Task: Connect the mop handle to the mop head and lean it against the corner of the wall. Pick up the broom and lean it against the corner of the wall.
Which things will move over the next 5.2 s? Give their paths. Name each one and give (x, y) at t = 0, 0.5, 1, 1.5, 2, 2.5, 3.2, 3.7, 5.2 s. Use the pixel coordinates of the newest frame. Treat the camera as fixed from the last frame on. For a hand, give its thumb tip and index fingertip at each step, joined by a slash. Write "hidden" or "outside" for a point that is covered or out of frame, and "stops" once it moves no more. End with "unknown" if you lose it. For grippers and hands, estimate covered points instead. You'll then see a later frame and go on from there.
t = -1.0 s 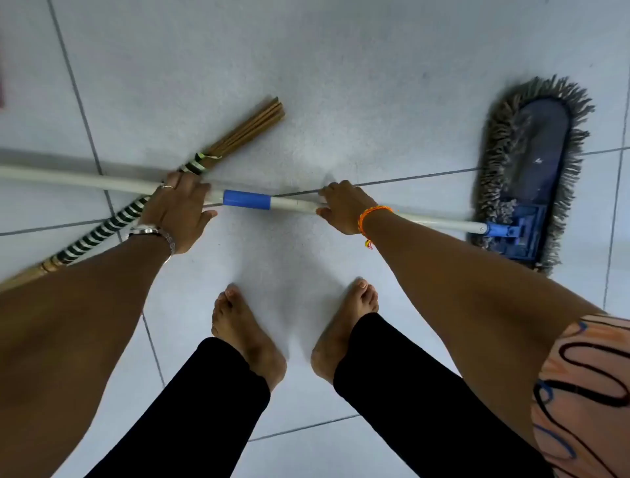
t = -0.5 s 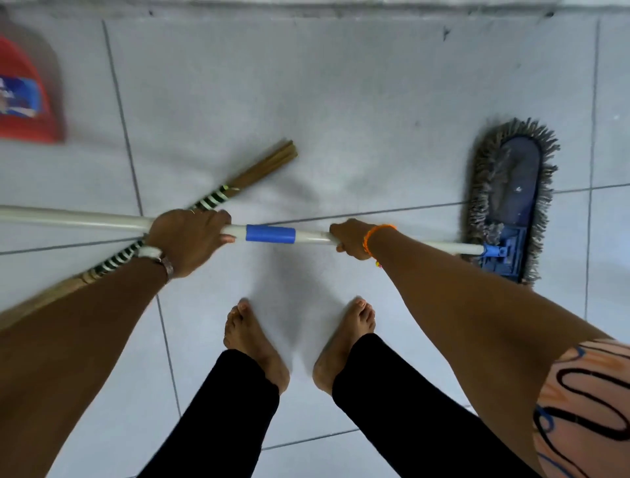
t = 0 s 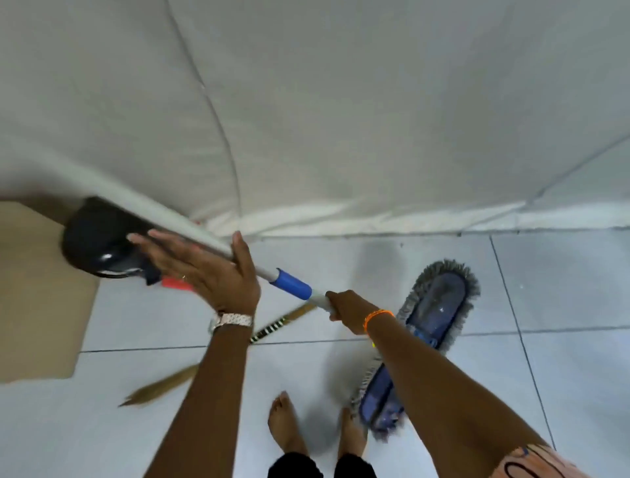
blue flat mop with white handle: (315, 297) (153, 277) outside outside outside outside outside (94, 236) (94, 236)
left hand: (233, 233)/(166, 237) outside unknown
right hand: (339, 317)/(332, 312) (186, 293)/(190, 283) outside outside outside outside outside outside outside/(181, 455)

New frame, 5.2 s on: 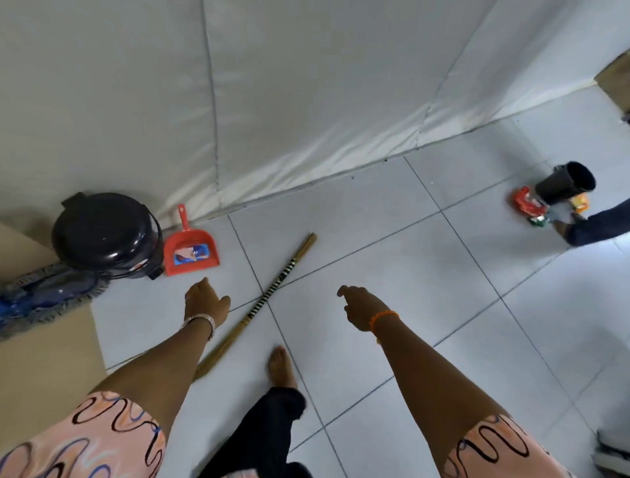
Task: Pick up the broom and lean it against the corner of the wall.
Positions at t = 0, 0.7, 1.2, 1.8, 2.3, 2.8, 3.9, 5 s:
grass broom with striped handle: (258, 306) (258, 306) (268, 295) (262, 268) (202, 225) outside outside outside
left hand: (226, 302)/(204, 283) (261, 298)/(248, 289) (271, 302)/(265, 295) (262, 290)/(260, 281) (202, 254)/(200, 248) outside outside outside
right hand: (349, 308)/(341, 294) (323, 252)/(326, 249) (297, 259)/(298, 262) (283, 223)/(285, 221) (198, 143)/(188, 116) outside outside outside

